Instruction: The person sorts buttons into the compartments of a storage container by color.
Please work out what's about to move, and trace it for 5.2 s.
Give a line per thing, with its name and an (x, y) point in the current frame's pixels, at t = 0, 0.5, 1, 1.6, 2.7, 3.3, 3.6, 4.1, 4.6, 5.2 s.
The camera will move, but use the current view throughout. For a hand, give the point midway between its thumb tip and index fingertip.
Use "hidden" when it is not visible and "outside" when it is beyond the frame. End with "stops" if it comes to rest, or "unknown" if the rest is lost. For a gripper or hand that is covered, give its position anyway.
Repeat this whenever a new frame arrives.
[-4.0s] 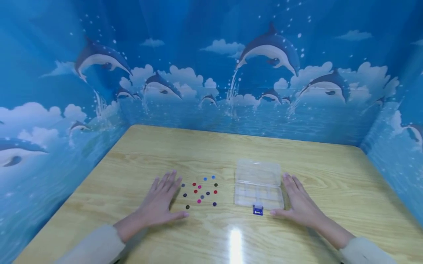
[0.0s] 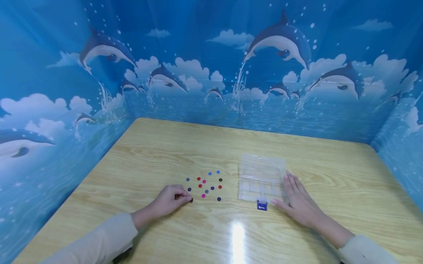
black button: (192, 200) (192, 200) (195, 196) (203, 192) (216, 186) (226, 181) (229, 181) (236, 181) (244, 180) (249, 180)
left hand: (190, 200) (190, 200) (191, 198) (200, 193) (212, 187) (223, 183) (227, 181) (234, 181) (241, 181) (247, 180)

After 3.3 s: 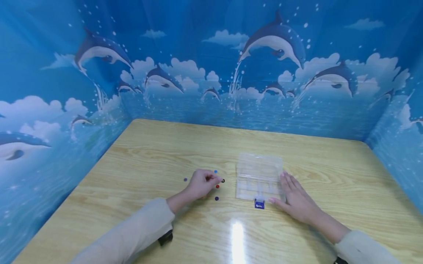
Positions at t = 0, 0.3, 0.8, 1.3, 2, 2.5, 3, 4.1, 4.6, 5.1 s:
black button: (223, 180) (227, 180) (233, 180) (241, 179) (246, 179) (246, 180) (242, 183) stops
left hand: (220, 182) (224, 181) (231, 180) (238, 180) (244, 179) (244, 181) (244, 181) (230, 170) (224, 169) (221, 170)

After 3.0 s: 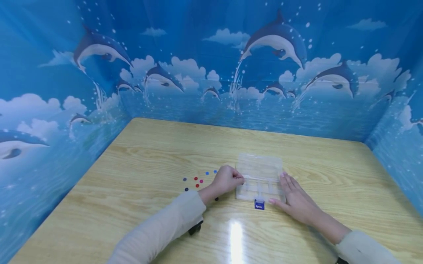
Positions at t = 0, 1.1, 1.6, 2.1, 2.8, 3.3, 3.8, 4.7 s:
left hand: (244, 181) (230, 170) (224, 169) (221, 170) (220, 177) stops

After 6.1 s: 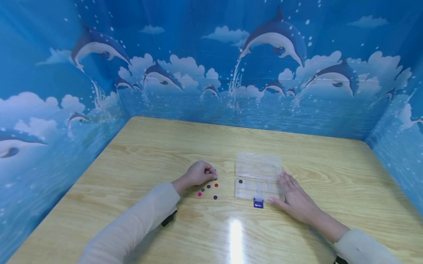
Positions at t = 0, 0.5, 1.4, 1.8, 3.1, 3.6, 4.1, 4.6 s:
black button: (215, 178) (216, 177) (217, 176) (219, 176) (237, 179) (242, 180) (246, 182) (246, 181)
left hand: (215, 178) (215, 176) (216, 175) (219, 175) (237, 177) (241, 179) (245, 181) (246, 179)

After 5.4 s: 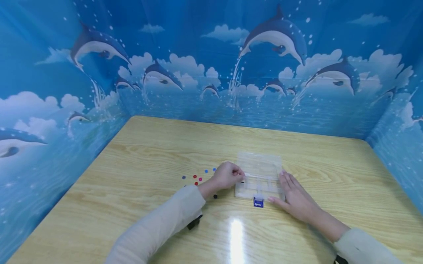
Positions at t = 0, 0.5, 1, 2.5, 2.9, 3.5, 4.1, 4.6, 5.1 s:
left hand: (244, 178) (240, 174) (238, 174) (227, 178) (223, 179) (218, 183) (215, 189) (214, 194) (215, 197)

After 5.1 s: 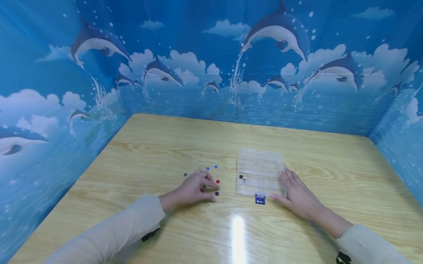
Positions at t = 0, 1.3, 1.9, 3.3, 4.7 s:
dark purple button: (217, 194) (217, 194) (218, 194) (221, 187) (233, 180)
left hand: (217, 194) (218, 194) (218, 193) (220, 185) (231, 180)

